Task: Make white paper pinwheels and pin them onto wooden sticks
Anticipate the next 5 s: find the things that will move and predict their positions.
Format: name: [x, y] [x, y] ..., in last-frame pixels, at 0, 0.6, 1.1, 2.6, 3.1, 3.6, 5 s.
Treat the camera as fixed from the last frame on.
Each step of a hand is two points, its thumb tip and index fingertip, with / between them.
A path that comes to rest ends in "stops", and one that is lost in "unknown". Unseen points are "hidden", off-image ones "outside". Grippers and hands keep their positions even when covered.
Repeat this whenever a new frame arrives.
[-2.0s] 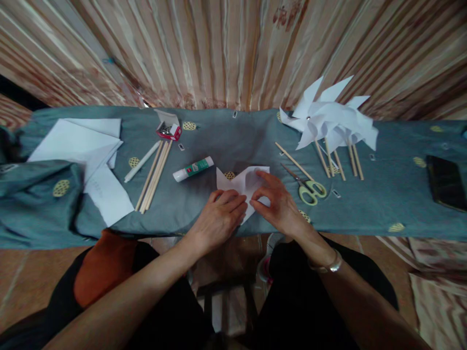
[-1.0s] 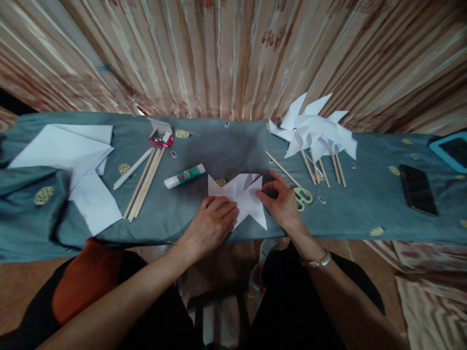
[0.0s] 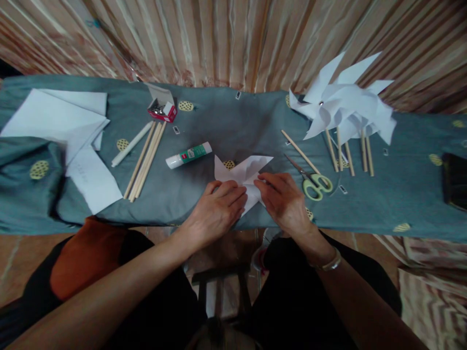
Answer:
left hand: [244, 207]/[249, 201] [245, 207]/[248, 200] [245, 207]/[248, 198] [244, 206]/[248, 198] [242, 205]/[246, 199] [241, 206]/[247, 198] [223, 195]/[230, 184]
right hand: [262, 190]/[251, 184] [260, 191]/[249, 185] [260, 191]/[249, 186] [260, 192]/[241, 186] [252, 194]/[241, 187] [255, 196]/[243, 187] [249, 202]/[238, 189]

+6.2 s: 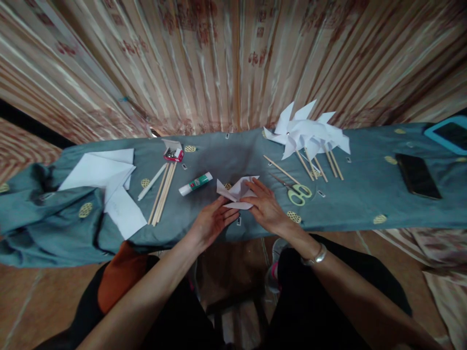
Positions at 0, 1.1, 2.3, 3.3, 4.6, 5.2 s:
white paper pinwheel: [237, 194] [228, 190] [219, 184] [218, 180] [223, 182] [218, 185]
left hand: [226, 197]/[231, 198] [235, 193]/[231, 187] [221, 186]/[219, 183] [220, 183]/[216, 177] [224, 188]/[222, 187] [220, 188]/[218, 187]
right hand: [248, 205]/[238, 204] [222, 233]/[230, 191] [220, 218]/[219, 184] [222, 184]/[226, 174] [224, 185]/[224, 176] [219, 187]/[222, 174]

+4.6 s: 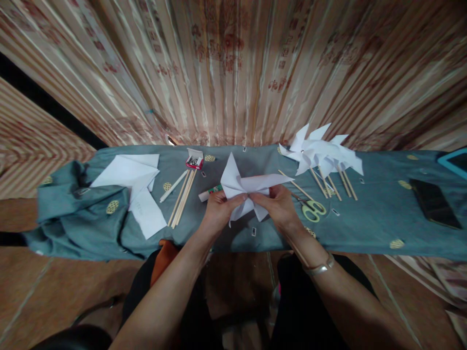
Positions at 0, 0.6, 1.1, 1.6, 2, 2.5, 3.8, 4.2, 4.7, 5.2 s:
white paper pinwheel: [247, 192] [243, 193] [213, 174] [126, 158] [116, 158] [116, 160] [185, 161] [216, 163] [232, 162] [248, 163]
left hand: [249, 197]/[245, 196] [246, 197]/[241, 195] [214, 178]/[211, 177] [130, 161]/[130, 160] [120, 162]/[115, 157] [119, 162]/[116, 159] [187, 163]/[185, 160] [218, 165]/[215, 164] [234, 165]/[229, 164] [252, 165]/[247, 165]
right hand: [248, 194]/[247, 186] [244, 196]/[245, 184] [257, 175]/[252, 172] [225, 179]/[223, 180] [195, 161]/[193, 164] [189, 166]/[187, 166] [255, 190]/[252, 193] [257, 200]/[255, 199] [256, 201]/[252, 200] [261, 201]/[257, 205]

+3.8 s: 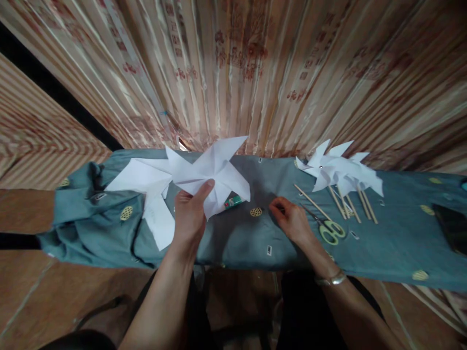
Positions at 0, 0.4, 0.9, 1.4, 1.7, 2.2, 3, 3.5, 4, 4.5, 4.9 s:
white paper pinwheel: [212, 177] [242, 180] [258, 180] [276, 182] [277, 182] [278, 186] [297, 205] [301, 209] [300, 210] stops
left hand: [215, 180]/[211, 176] [246, 183]/[240, 180] [261, 184]/[255, 181] [281, 185]/[273, 183] [280, 186]/[275, 186] [281, 191]/[276, 194] [300, 210]/[297, 209] [309, 215]/[301, 211] [309, 217]/[304, 211] [304, 218]/[302, 213] [305, 220]/[300, 216]
right hand: [273, 206]/[270, 208] [275, 215]/[272, 214] [272, 216]/[268, 215] [279, 217]/[274, 220] [277, 218]/[274, 224] [276, 231]/[270, 234] [319, 220]/[309, 219] [312, 219]/[310, 219] [312, 221]/[310, 220] stops

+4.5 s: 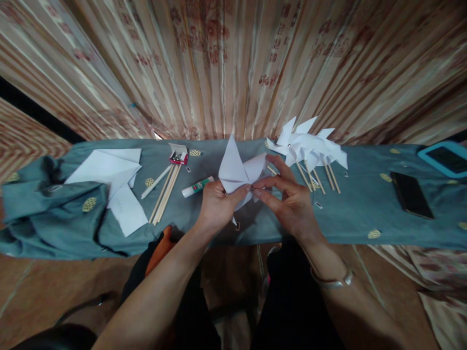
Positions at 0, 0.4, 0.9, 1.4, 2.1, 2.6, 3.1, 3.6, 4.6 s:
white paper pinwheel: [246, 182] [246, 183] [248, 184] [248, 184] [248, 184] [249, 185] [254, 193] [253, 194] [249, 193]
small metal thumbtack: [251, 188] [252, 189] [255, 188] [253, 189] [252, 189] [251, 188] [256, 197] stops
left hand: [251, 187]/[251, 183] [252, 189]/[250, 187] [254, 192]/[252, 186] [255, 191]/[251, 186] [254, 192]/[248, 187] [256, 189]/[248, 179] [260, 200]/[252, 193] [258, 199]/[252, 194] [256, 196]/[250, 190]
right hand: [256, 190]/[254, 190] [256, 191]/[255, 191] [257, 191]/[257, 190] [255, 191]/[274, 156] [254, 192]/[287, 150] [285, 175]/[280, 157] [258, 200]/[255, 189] [257, 201]/[252, 190] [255, 196]/[256, 194]

